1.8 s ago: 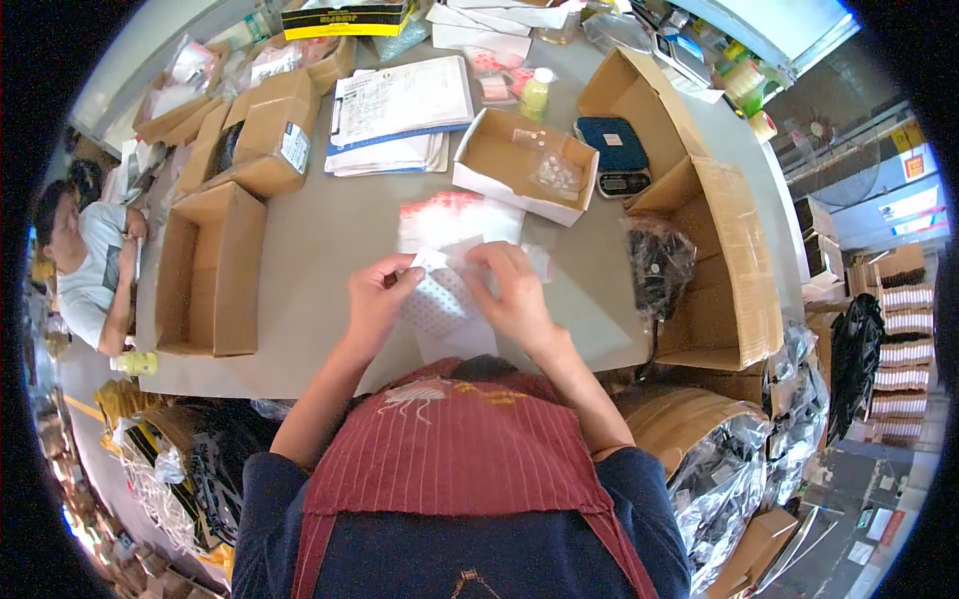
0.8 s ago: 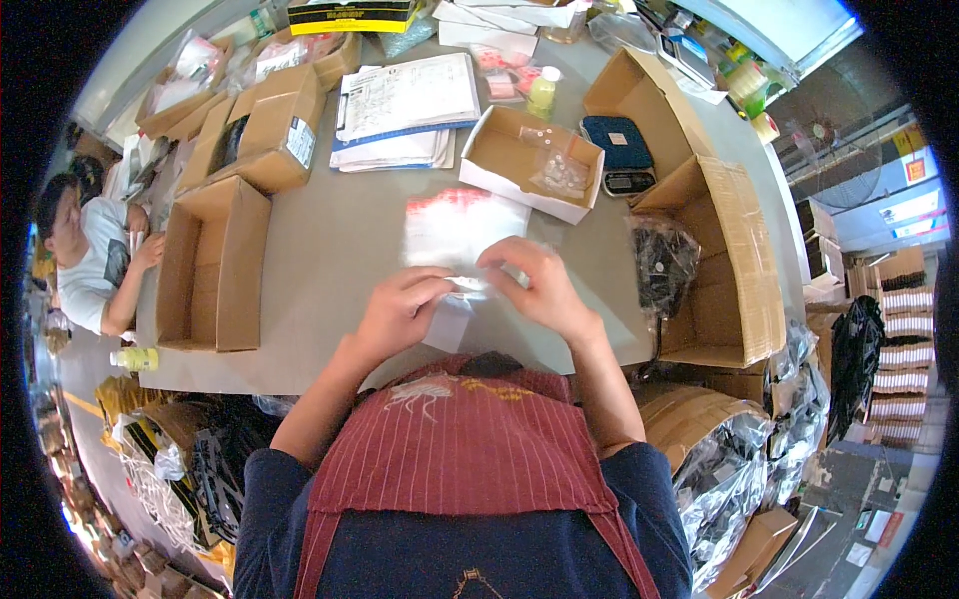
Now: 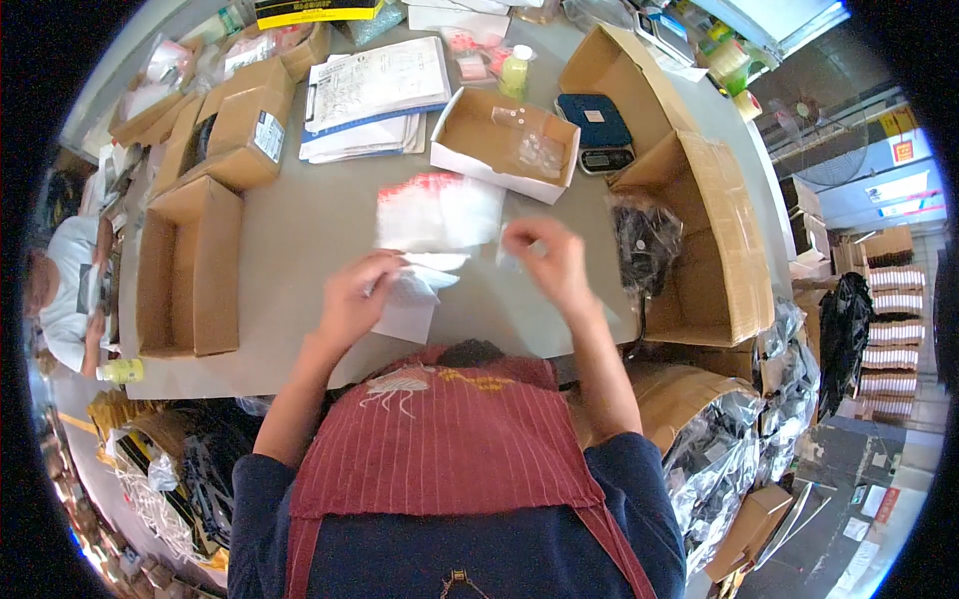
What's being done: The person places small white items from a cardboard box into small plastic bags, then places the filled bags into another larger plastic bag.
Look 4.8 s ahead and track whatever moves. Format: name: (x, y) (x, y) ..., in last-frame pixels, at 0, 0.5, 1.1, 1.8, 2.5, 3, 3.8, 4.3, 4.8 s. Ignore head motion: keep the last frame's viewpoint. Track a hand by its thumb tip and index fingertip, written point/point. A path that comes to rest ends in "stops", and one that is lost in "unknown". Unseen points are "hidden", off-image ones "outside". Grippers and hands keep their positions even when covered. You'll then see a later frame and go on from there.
white sheets of small stickers: (423, 279) (403, 284) (397, 280) (395, 286) (400, 286) (396, 286) (418, 284) stops
clear zip bag: (502, 252) (527, 251) (552, 251) (561, 249) (580, 228) (594, 212) stops
clear zip bag: hidden hidden hidden hidden hidden (474, 214) (475, 224) (435, 271) (439, 268)
left hand: (391, 279)/(400, 270) (375, 272)/(376, 262) (362, 275)/(360, 266) (361, 277)/(361, 265) (363, 276)/(363, 265) (362, 281)/(363, 268) (391, 273)/(391, 261) stops
right hand: (510, 248)/(511, 240) (538, 220)/(539, 207) (539, 282)/(527, 251) (561, 254)/(565, 236) (533, 233)/(537, 218) (490, 198)/(499, 198) (508, 258)/(503, 239) (461, 266)/(457, 254) (467, 277)/(457, 265)

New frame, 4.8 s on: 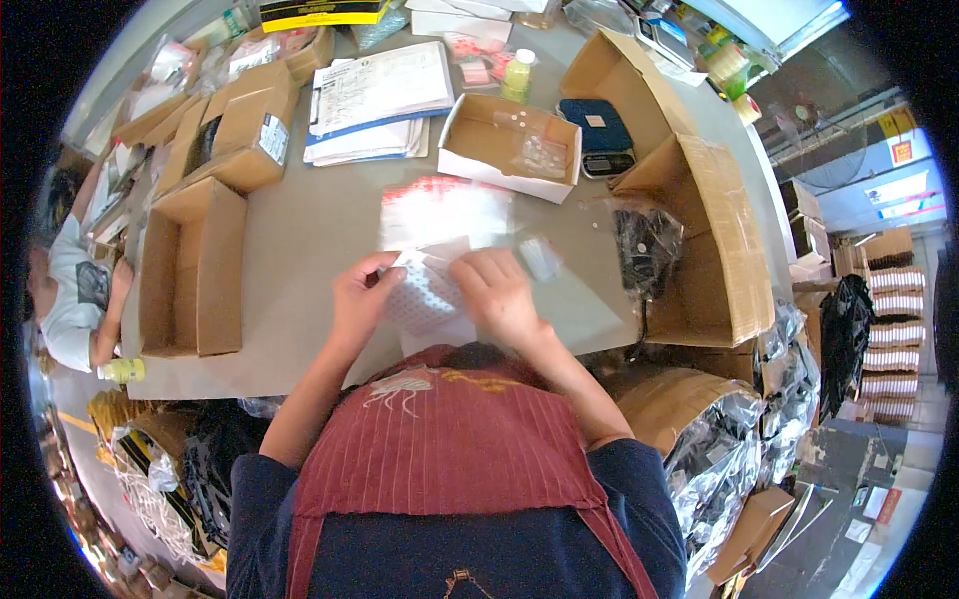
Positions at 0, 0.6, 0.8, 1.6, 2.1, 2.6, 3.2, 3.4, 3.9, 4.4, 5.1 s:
clear zip bag: (444, 270) (600, 212) stops
clear zip bag: hidden hidden hidden hidden (490, 212) (495, 215) (472, 218) (431, 271) (457, 258) (500, 218) (601, 211)
left hand: (401, 275)/(401, 266) (386, 278)/(387, 268) (387, 280)/(388, 269) (381, 279)/(381, 269) (381, 280)/(381, 271) (391, 279)/(390, 268) (389, 279)/(389, 268) (390, 278)/(390, 268) (384, 272)/(385, 268) stops
right hand: (471, 280)/(462, 267) (612, 222)/(615, 218) (609, 223)/(609, 222) (535, 214)/(535, 206) (523, 215)/(524, 211) (525, 206)/(528, 203) (488, 227)/(496, 222) (447, 277)/(451, 271) (475, 266)/(472, 255) (510, 215)/(522, 215) (616, 224)/(618, 214)

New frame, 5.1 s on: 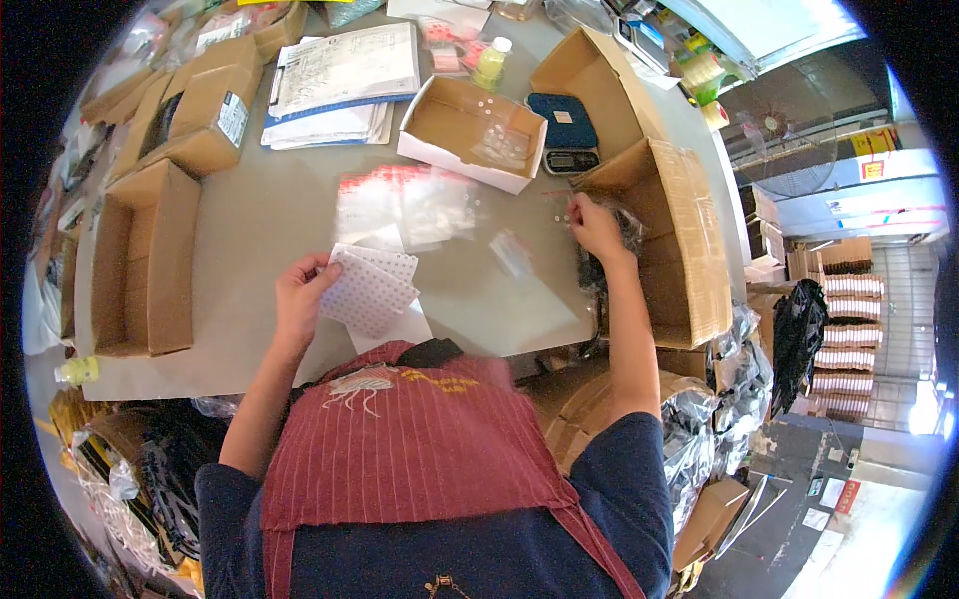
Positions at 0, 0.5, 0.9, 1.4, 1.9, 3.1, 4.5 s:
white sheets of small stickers: (367, 289) (361, 293) (363, 289) (363, 292) (344, 284) (331, 288) (347, 288)
clear zip bag: (562, 214) (560, 211) (557, 213) (559, 218) (485, 140) stops
clear zip bag: (562, 214) (560, 211) (557, 213) (559, 219) (485, 140) (487, 140) hidden
clear zip bag: (559, 207) (558, 207) (554, 208) (555, 214) (485, 140) (487, 140) hidden
left hand: (335, 269)/(337, 263) (328, 273)/(331, 270) (330, 272)/(332, 268) (330, 274)/(331, 268) (310, 274)/(311, 266) (292, 280)/(291, 270) (309, 277)/(309, 266)
right hand: (574, 220)/(576, 210) (570, 216)/(565, 205) (569, 227)/(567, 207) (563, 235)/(566, 225) (494, 169)/(492, 158) (540, 197)/(541, 191) (503, 278)/(497, 262)

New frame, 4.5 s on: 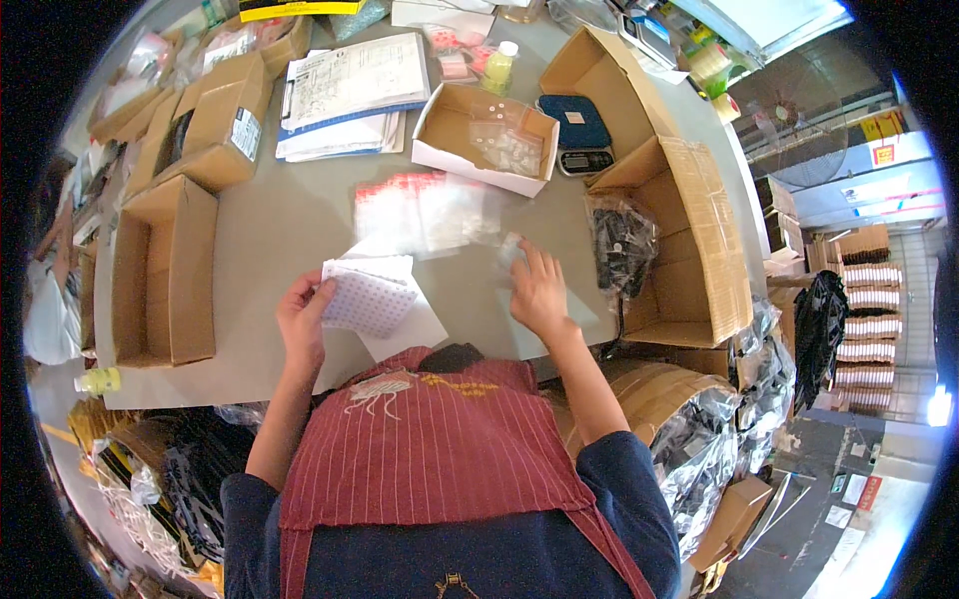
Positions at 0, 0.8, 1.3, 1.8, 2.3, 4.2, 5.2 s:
white sheets of small stickers: (369, 295) (365, 297) (366, 289) (379, 290) (375, 300) (388, 290) (414, 288)
small stack of tiny clear bags: (514, 255) (523, 258) (528, 260) (555, 316) (560, 330) (566, 253) (561, 229)
clear zip bag: hidden hidden hidden hidden hidden (499, 226) (436, 261)
left hand: (330, 285)/(330, 274) (327, 288)/(327, 277) (327, 279)/(329, 270) (336, 277)/(336, 267) (335, 290)/(335, 278) (346, 277)/(345, 267) (381, 272)/(382, 262)
right hand: (523, 281)/(517, 265) (530, 245)/(517, 230) (533, 248)/(540, 248) (548, 288)/(568, 279) (561, 325)/(573, 303) (574, 256)/(583, 248) (483, 270)/(479, 257)

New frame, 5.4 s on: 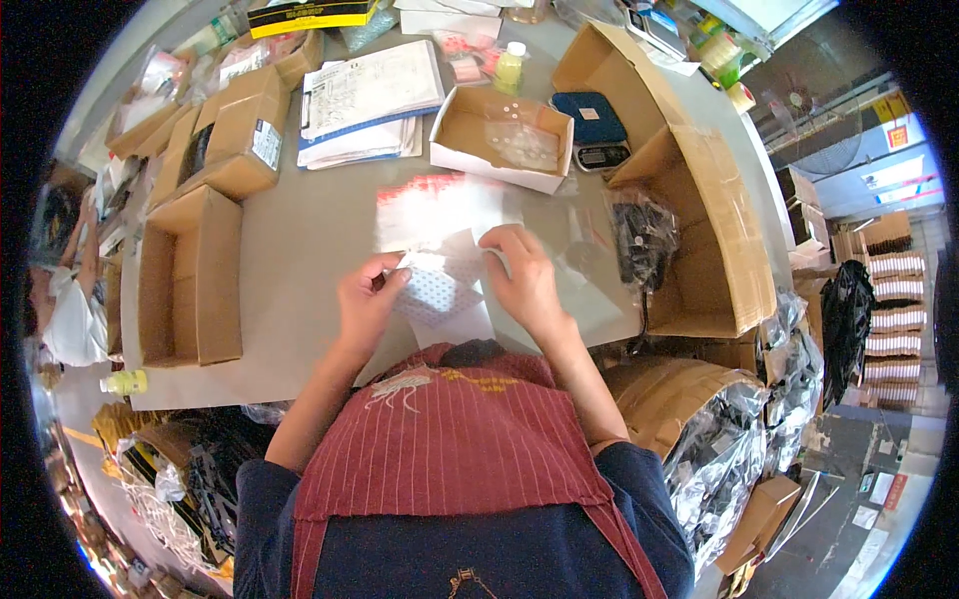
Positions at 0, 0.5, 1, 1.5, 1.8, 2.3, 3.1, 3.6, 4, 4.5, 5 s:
white sheets of small stickers: (435, 288) (449, 297) (448, 305) (452, 306) (461, 302) (463, 303) (458, 313) (459, 312) (465, 314) (467, 310) (465, 306)
clear zip bag: (462, 252) (466, 278) (457, 283) (460, 284) (539, 204) hidden hidden hidden hidden hidden hidden
clear zip bag: hidden hidden hidden hidden hidden (507, 206) (466, 290) (479, 291) (475, 297) (548, 262) (580, 253)
left hand: (406, 275)/(407, 267) (428, 297)/(442, 288) (430, 298)/(441, 289) (435, 298)/(443, 287) (436, 295)/(443, 285) (439, 301)/(446, 289) (441, 303)/(448, 295) (443, 301)/(454, 294) (445, 311)/(464, 300) (445, 309)/(454, 301) (440, 298)/(447, 288)
right hand: (491, 260)/(488, 245) (475, 284)/(469, 269) (474, 289)/(473, 280) (484, 285)/(479, 274) (533, 211)/(531, 203) (527, 207)/(525, 202) (476, 289)/(476, 281) (504, 283)/(507, 277) (490, 292)/(491, 290) (542, 265)/(548, 261) (584, 253)/(594, 257)

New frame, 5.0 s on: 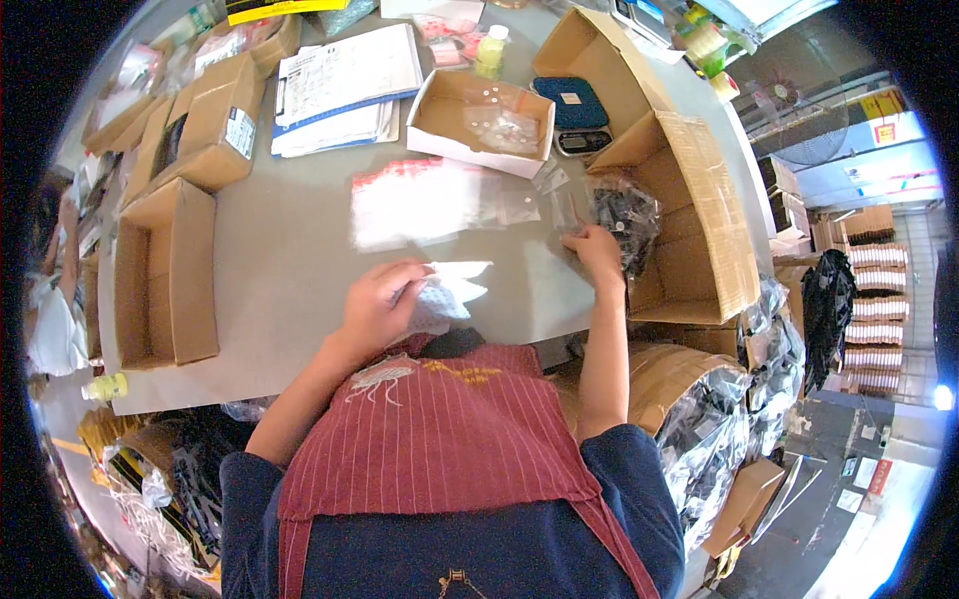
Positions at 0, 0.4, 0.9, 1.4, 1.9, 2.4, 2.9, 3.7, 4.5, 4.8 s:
white sheets of small stickers: (445, 294) (434, 283) (431, 283) (421, 284) (415, 284) stops
clear zip bag: (562, 240) (456, 272) (450, 269) (529, 243) (559, 246) (541, 242) (522, 239) (477, 254) (538, 211) (538, 210)
left hand: (420, 286)/(426, 275) (412, 269)/(412, 259) (407, 265)/(407, 257) (394, 266)/(395, 258) (386, 268)/(388, 261) (388, 269)/(389, 263) (381, 270)/(379, 262) (384, 264)/(384, 258) stops
right hand: (566, 239)/(576, 244) (485, 273)/(490, 260) (481, 269)/(480, 259) (543, 250)/(541, 242) (580, 243)/(588, 240) (524, 222)/(534, 216) (537, 254)/(546, 264) (490, 252)/(498, 249) (550, 224)/(553, 220) (549, 229)/(552, 227)

